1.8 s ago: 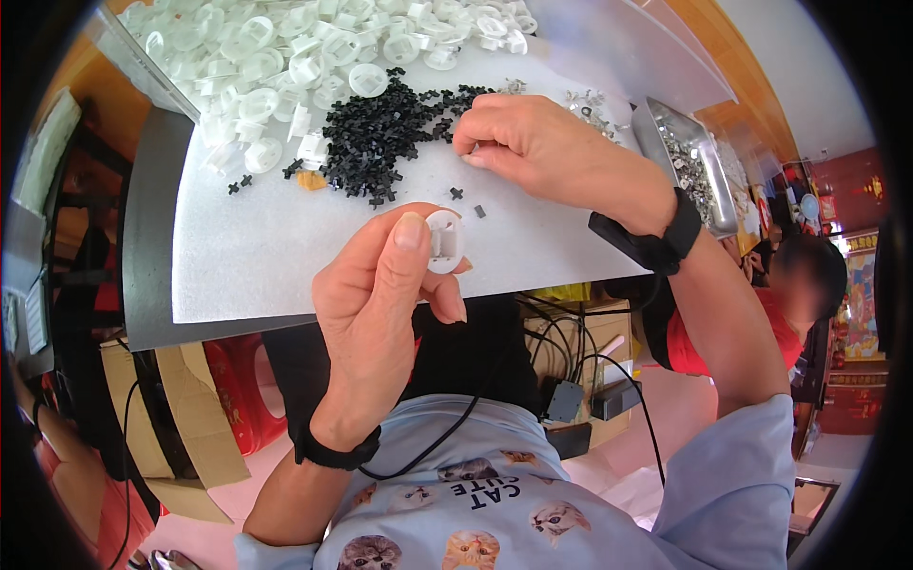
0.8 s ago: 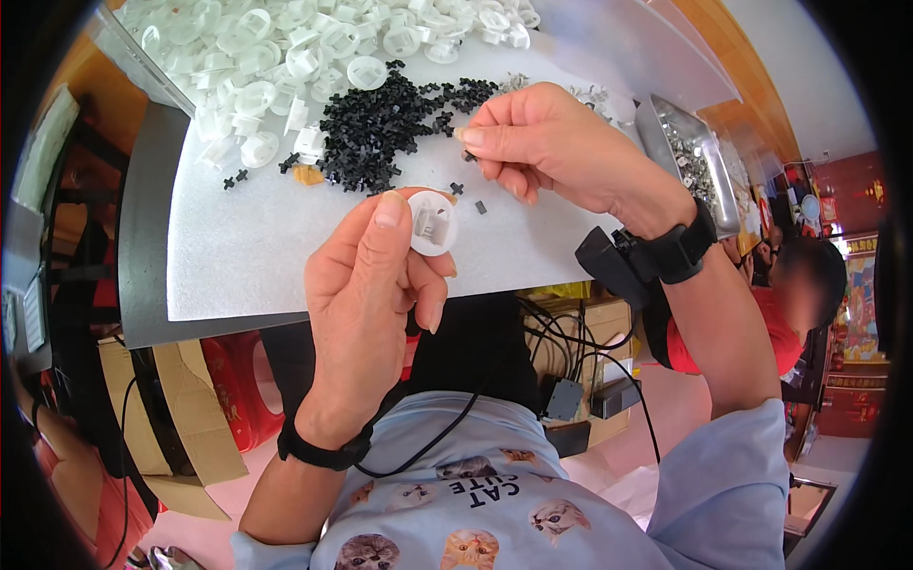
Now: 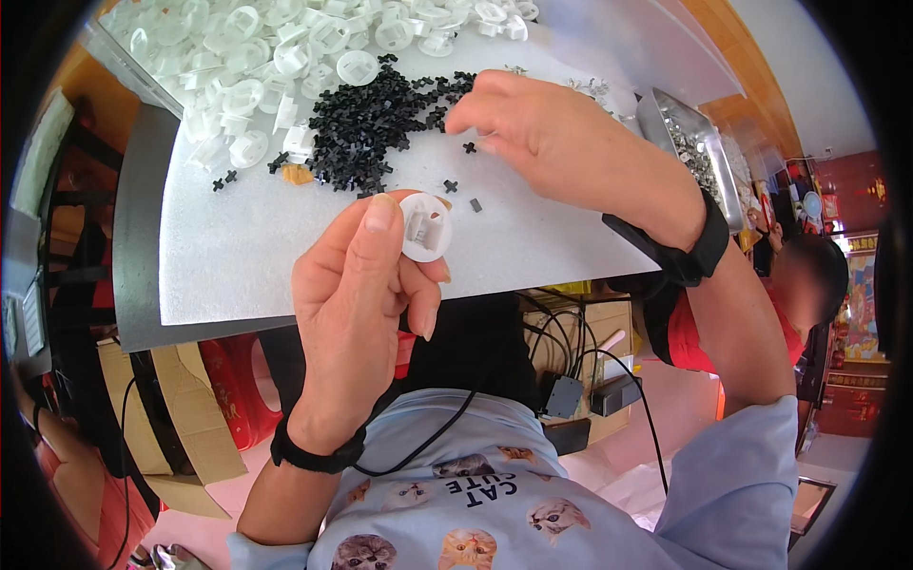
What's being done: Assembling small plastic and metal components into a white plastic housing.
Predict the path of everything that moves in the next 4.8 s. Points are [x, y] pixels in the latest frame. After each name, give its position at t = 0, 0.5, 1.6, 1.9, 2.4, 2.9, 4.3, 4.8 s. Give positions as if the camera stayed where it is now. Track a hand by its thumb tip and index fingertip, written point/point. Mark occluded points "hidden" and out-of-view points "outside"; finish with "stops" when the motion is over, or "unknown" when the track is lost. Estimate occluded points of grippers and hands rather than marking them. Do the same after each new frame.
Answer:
round white plastic housing: [424, 227] [423, 227] [423, 227] [420, 221] [411, 221] [415, 229] [447, 245] [453, 249]
small black plastic cross: [469, 147] [487, 149] [433, 186] [416, 192] [387, 203] hidden [441, 232] [454, 234]
left hand: [371, 200]/[434, 202] [369, 202]/[432, 204] [367, 187]/[433, 217] [369, 181]/[423, 239] [355, 174]/[414, 236] [348, 177]/[419, 229] [426, 243]/[460, 216] [440, 240]/[468, 220]
right hand: [494, 134]/[482, 130] [503, 148]/[501, 142] [446, 176]/[447, 189] [436, 166]/[436, 189] [407, 195]/[405, 193] [406, 216]/[415, 198] [468, 243]/[503, 258] [472, 249]/[500, 266]

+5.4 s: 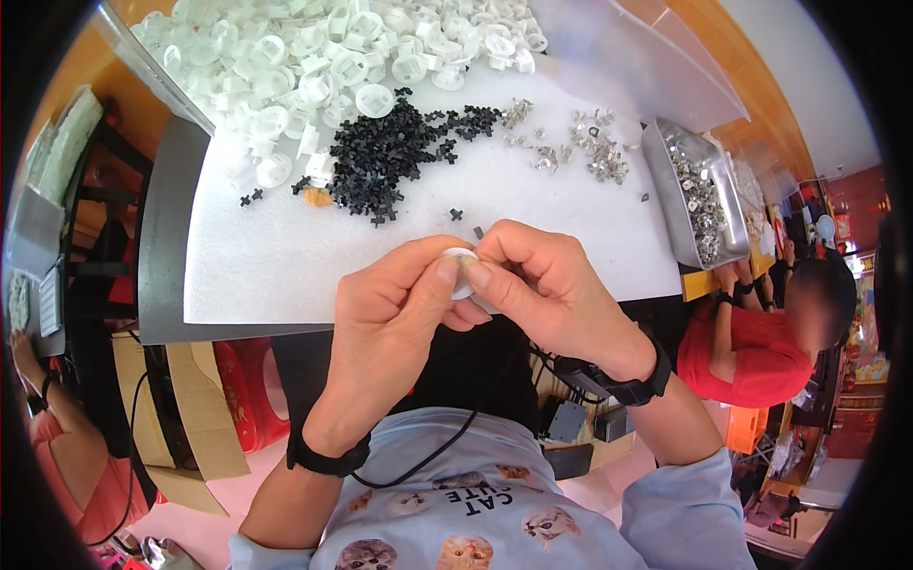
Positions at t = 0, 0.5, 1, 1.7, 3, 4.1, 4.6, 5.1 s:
round white plastic housing: [458, 272] [456, 274] [513, 210] hidden hidden hidden hidden hidden
round white plastic housing: [448, 77] [448, 77] [448, 77] [448, 74] [443, 246] [452, 254] stops
left hand: [451, 261]/[475, 249] [447, 268]/[472, 251] [450, 261]/[465, 226] [447, 260]/[471, 242] [427, 242]/[457, 225] [434, 261]/[451, 230] stops
right hand: [474, 269]/[487, 288] [473, 266]/[486, 287] [550, 197]/[553, 228] [474, 70]/[482, 70] [468, 231]/[489, 257] [458, 238]/[476, 248] [599, 156]/[591, 154] [583, 153]/[585, 156]

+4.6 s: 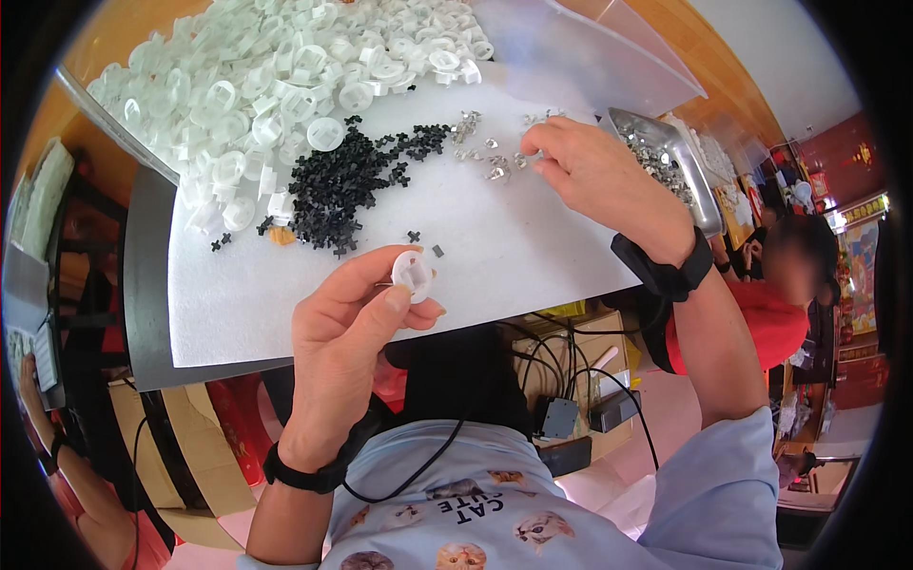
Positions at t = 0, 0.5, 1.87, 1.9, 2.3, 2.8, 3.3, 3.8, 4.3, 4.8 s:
round white plastic housing: [412, 276] [411, 273] [397, 273] [395, 274] [393, 276] [397, 277] [393, 277] [395, 274] [393, 278] [401, 278]
small silver metal clip: hidden [520, 163] [408, 272] [407, 274] [403, 278] [400, 277] [395, 276] [396, 271] hidden hidden
left hand: [398, 288]/[414, 254] [396, 285]/[411, 250] [373, 274]/[405, 250] [372, 274]/[405, 249] [369, 274]/[405, 249] [372, 275]/[405, 250] [367, 273]/[401, 246] [368, 273]/[398, 243] [374, 275]/[395, 242] [394, 283]/[406, 253]
right hand: [552, 157]/[545, 156] [537, 156]/[539, 158] [431, 279]/[431, 274] [430, 278]/[428, 272] [430, 275]/[422, 268] [458, 297]/[420, 278] [445, 307]/[422, 278] [419, 285]/[425, 284] [417, 279]/[420, 283] [422, 286]/[430, 292]

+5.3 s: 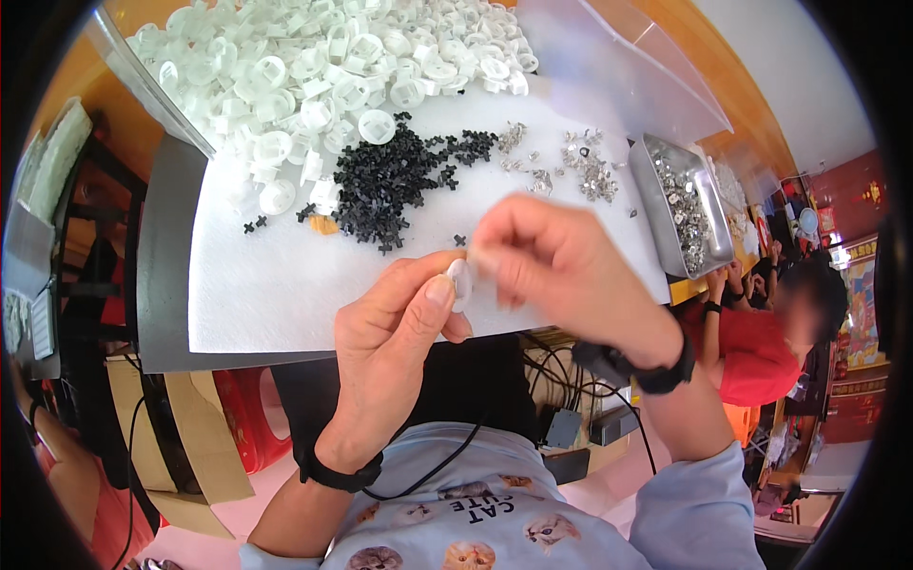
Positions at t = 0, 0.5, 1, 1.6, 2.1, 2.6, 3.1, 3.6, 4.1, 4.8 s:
round white plastic housing: [458, 285] [454, 285] [450, 283] [438, 281] [436, 286] [431, 289] [431, 286] [433, 283] [435, 292] [442, 295]
small black plastic cross: hidden [446, 172] [462, 191] [466, 198] hidden hidden hidden [424, 268] hidden hidden
left hand: [441, 282]/[461, 258] [431, 280]/[458, 258] [436, 280]/[460, 261] [406, 260]/[452, 256] [392, 250]/[455, 272] [388, 239]/[441, 292] [382, 236]/[441, 291] [388, 239]/[437, 279] [396, 234]/[444, 296] [402, 239]/[450, 302]
right hand: [486, 254]/[489, 259] [463, 182]/[474, 178] [480, 195]/[488, 191] [486, 201]/[483, 197] [494, 214]/[483, 204] [437, 275]/[443, 268] [435, 275]/[444, 264] [439, 261]/[455, 254] [452, 272]/[454, 268] [450, 274]/[461, 272]

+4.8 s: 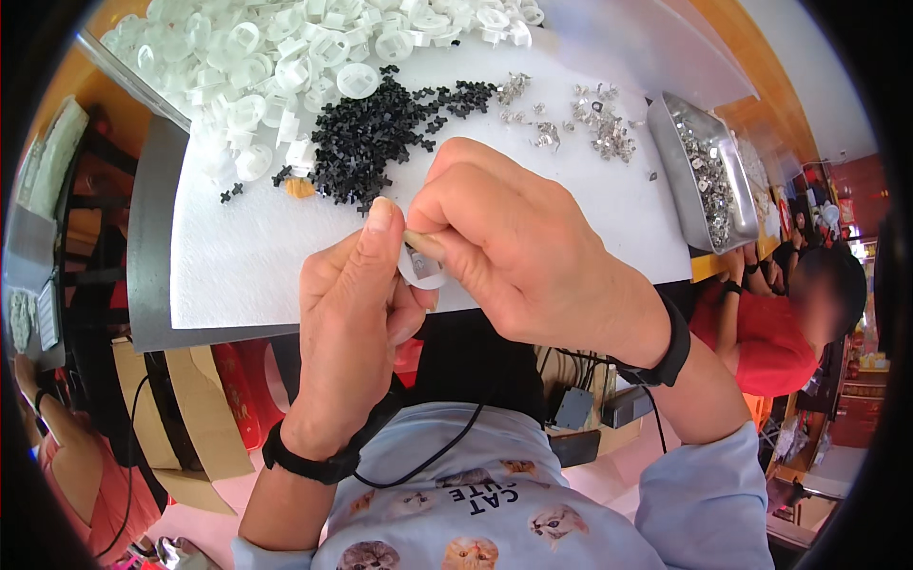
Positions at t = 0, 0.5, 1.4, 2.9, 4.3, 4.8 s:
round white plastic housing: [422, 262] [424, 270] [429, 269] [451, 250] [454, 257] outside
small black plastic cross: hidden [411, 257] [417, 253] [445, 242] hidden outside
small silver metal clip: [419, 264] [424, 273] [427, 272] [451, 256] hidden hidden
right hand: [431, 238]/[441, 235] [436, 249]/[447, 240] [443, 248]/[450, 239] [467, 243]/[498, 250] [467, 249]/[488, 265] outside

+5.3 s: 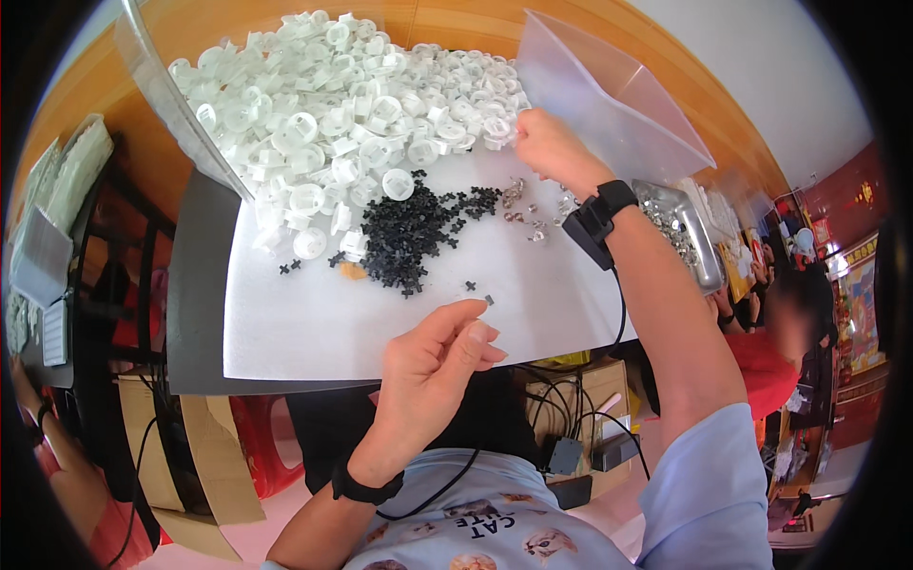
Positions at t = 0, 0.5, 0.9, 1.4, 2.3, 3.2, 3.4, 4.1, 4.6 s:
round white plastic housing: [511, 135] [520, 139] [448, 294] [451, 315] [463, 312] [456, 308] stops
small silver metal clip: hidden hidden hidden [538, 230] [538, 230] hidden hidden [455, 319] [448, 316]
left hand: [477, 325]/[485, 308] [462, 310]/[481, 299] [419, 290]/[464, 296] [419, 299]/[464, 290] [449, 323]/[461, 288] [437, 315]/[449, 283] [436, 312]/[451, 285] [427, 304]/[454, 285] [428, 303]/[458, 288]
right hand: [525, 138]/[528, 147] [539, 150]/[539, 152] [483, 337]/[481, 310] [492, 311]/[489, 306] [576, 216]/[571, 216] [543, 231]/[542, 229] [540, 236]/[543, 235] [475, 317]/[472, 315] [498, 340]/[466, 318]

